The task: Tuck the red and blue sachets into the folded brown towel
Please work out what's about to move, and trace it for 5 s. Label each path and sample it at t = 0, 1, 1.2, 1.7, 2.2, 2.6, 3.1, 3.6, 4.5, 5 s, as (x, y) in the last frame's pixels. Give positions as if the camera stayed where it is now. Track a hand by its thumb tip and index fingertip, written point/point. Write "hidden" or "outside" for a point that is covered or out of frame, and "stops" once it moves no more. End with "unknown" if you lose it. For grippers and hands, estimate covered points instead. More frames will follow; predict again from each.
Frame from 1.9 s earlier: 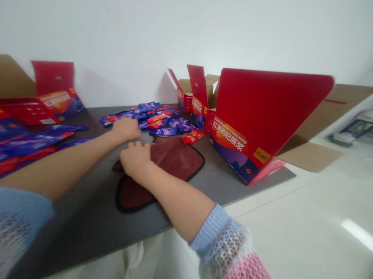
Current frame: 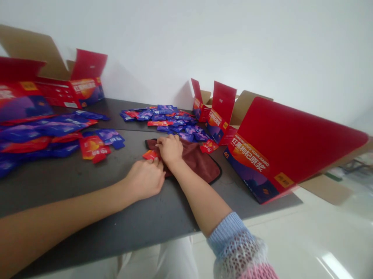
red sachet: (150, 156) (150, 156) (151, 155) (154, 152) (157, 149) (152, 144) (155, 143) (153, 141) (156, 147) (151, 152)
left hand: (164, 173)/(160, 167) (160, 170)/(158, 167) (160, 170)/(156, 170) (150, 173)/(156, 168) (153, 159)/(155, 162) (158, 157)/(157, 160) (144, 158)/(145, 164) (144, 158)/(147, 164) (149, 151)/(149, 142) (144, 155)/(147, 148)
right hand: (157, 144)/(158, 144) (151, 149)/(155, 143) (153, 149)/(159, 141) (151, 159)/(146, 159) unknown

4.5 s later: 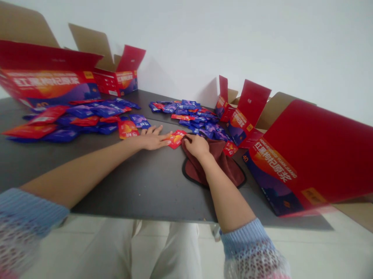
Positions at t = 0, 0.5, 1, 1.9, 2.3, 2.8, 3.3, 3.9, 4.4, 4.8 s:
brown towel: (213, 163) (212, 162) (213, 162) (199, 160) (207, 160) (207, 157) (208, 158) (213, 159) (210, 164) (204, 167)
red sachet: (177, 139) (171, 143) hidden hidden (173, 148) (177, 146) (171, 148) (177, 146) (173, 149) (173, 147)
right hand: (186, 139)/(185, 136) (168, 143)/(170, 134) (186, 149)/(195, 142) (175, 138)/(181, 135) (183, 139)/(186, 137) (196, 127)/(200, 126) (175, 143)/(174, 141) (189, 138)/(184, 137) (175, 146)/(174, 138) (169, 152)/(170, 155)

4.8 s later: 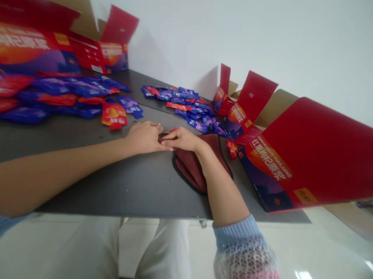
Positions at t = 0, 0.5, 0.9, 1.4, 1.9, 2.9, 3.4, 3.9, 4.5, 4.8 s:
brown towel: (199, 161) (201, 160) (209, 160) (206, 160) (201, 160) (201, 160) (211, 161) (207, 155) (202, 155) (207, 157)
red sachet: (167, 139) (167, 137) (168, 136) (163, 136) (160, 135) (172, 129) (172, 131) (160, 121) (160, 134) (163, 132)
left hand: (171, 148)/(164, 132) (168, 145)/(168, 128) (167, 144)/(168, 130) (166, 143)/(166, 133) (166, 140)/(168, 134) (165, 139)/(162, 107) (170, 135)/(171, 113) (152, 118)/(159, 114) (160, 132)/(167, 130) (159, 129)/(167, 128)
right hand: (163, 143)/(163, 147) (162, 135)/(161, 134) (181, 132)/(184, 135) (171, 134)/(171, 131) (167, 138)/(167, 135) (166, 138)/(160, 131) (184, 134)/(176, 131) (188, 120)/(193, 109) (173, 130)/(171, 123) (178, 132)/(176, 126)

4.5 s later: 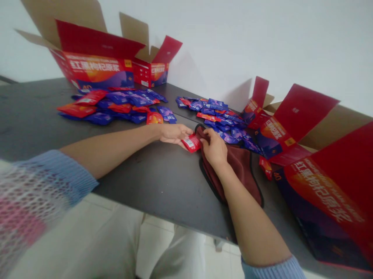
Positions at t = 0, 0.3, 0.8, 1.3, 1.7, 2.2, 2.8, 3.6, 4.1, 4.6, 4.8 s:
brown towel: (230, 169) (235, 172) (223, 167) (226, 166) (228, 165) (237, 171) (236, 170) (238, 170) (228, 168) (236, 173) (237, 173)
red sachet: (192, 143) (193, 141) (199, 130) (202, 131) (204, 124) (198, 130) (197, 135) (198, 138) (212, 133) (198, 137) (199, 137)
left hand: (192, 141)/(197, 140) (190, 137)/(197, 138) (190, 130)/(197, 135) (193, 125)/(196, 137) (188, 130)/(199, 128) (191, 141)/(199, 133) (194, 148)/(198, 142) (192, 146)/(200, 142) (192, 146)/(195, 142) (193, 146)/(200, 140) (191, 146)/(200, 139)
right hand: (203, 139)/(202, 133) (207, 142)/(204, 136) (190, 148)/(180, 145) (188, 146)/(183, 141) (194, 140)/(188, 133) (205, 139)/(200, 135) (212, 136)/(207, 132) (219, 136)/(213, 134) (195, 138)/(192, 136) (218, 134)/(214, 133) (222, 133)/(217, 131)

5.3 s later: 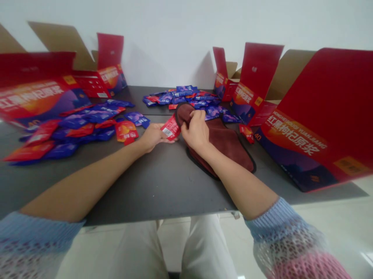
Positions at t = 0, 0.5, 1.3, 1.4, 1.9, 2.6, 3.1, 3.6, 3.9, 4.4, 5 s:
brown towel: (219, 146) (206, 146) (212, 146) (213, 146) (214, 148) (212, 146) (213, 146) (213, 150) (216, 152) (209, 151) (205, 148)
red sachet: (171, 129) (173, 109) (171, 116) (172, 117) (171, 118) (177, 132) (180, 129) (179, 131) (180, 132) (174, 133) (172, 132)
left hand: (170, 138)/(175, 131) (157, 126)/(167, 122) (173, 131)/(177, 124) (174, 130)/(178, 125) (173, 132)/(173, 128) (180, 134)/(182, 133) (177, 135)/(182, 132) (175, 137)/(180, 138) (175, 137)/(180, 139) (175, 128)/(176, 135) (176, 127)/(175, 134)
right hand: (186, 122)/(189, 115) (170, 135)/(166, 134) (182, 123)/(174, 123) (184, 125)/(176, 127) (171, 139)/(183, 124) (184, 115)/(199, 104) (203, 107)/(207, 112) (191, 116)/(189, 121) (189, 112)/(195, 124) (178, 112)/(185, 122) (181, 114)/(179, 111)

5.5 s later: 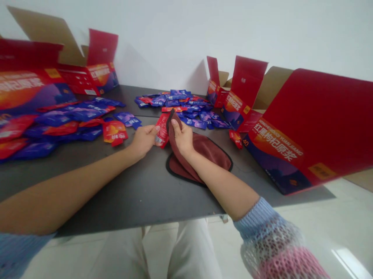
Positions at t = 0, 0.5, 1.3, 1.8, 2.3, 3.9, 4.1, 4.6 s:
brown towel: (197, 155) (196, 155) (198, 157) (199, 157) hidden (208, 162) (208, 161) (196, 160)
red sachet: (163, 129) (165, 130) (164, 136) (158, 136) (155, 132) (153, 133) (151, 129) (145, 137)
left hand: (161, 127)/(163, 134) (163, 130)/(160, 139) (168, 132)/(164, 139) (167, 137)/(158, 130) (160, 128)/(152, 126) (157, 125)/(149, 127) (152, 122)/(148, 123) (148, 118)/(159, 126)
right hand: (173, 119)/(169, 122) (173, 123)/(172, 132) (170, 125)/(177, 134) (167, 131)/(176, 140) unknown

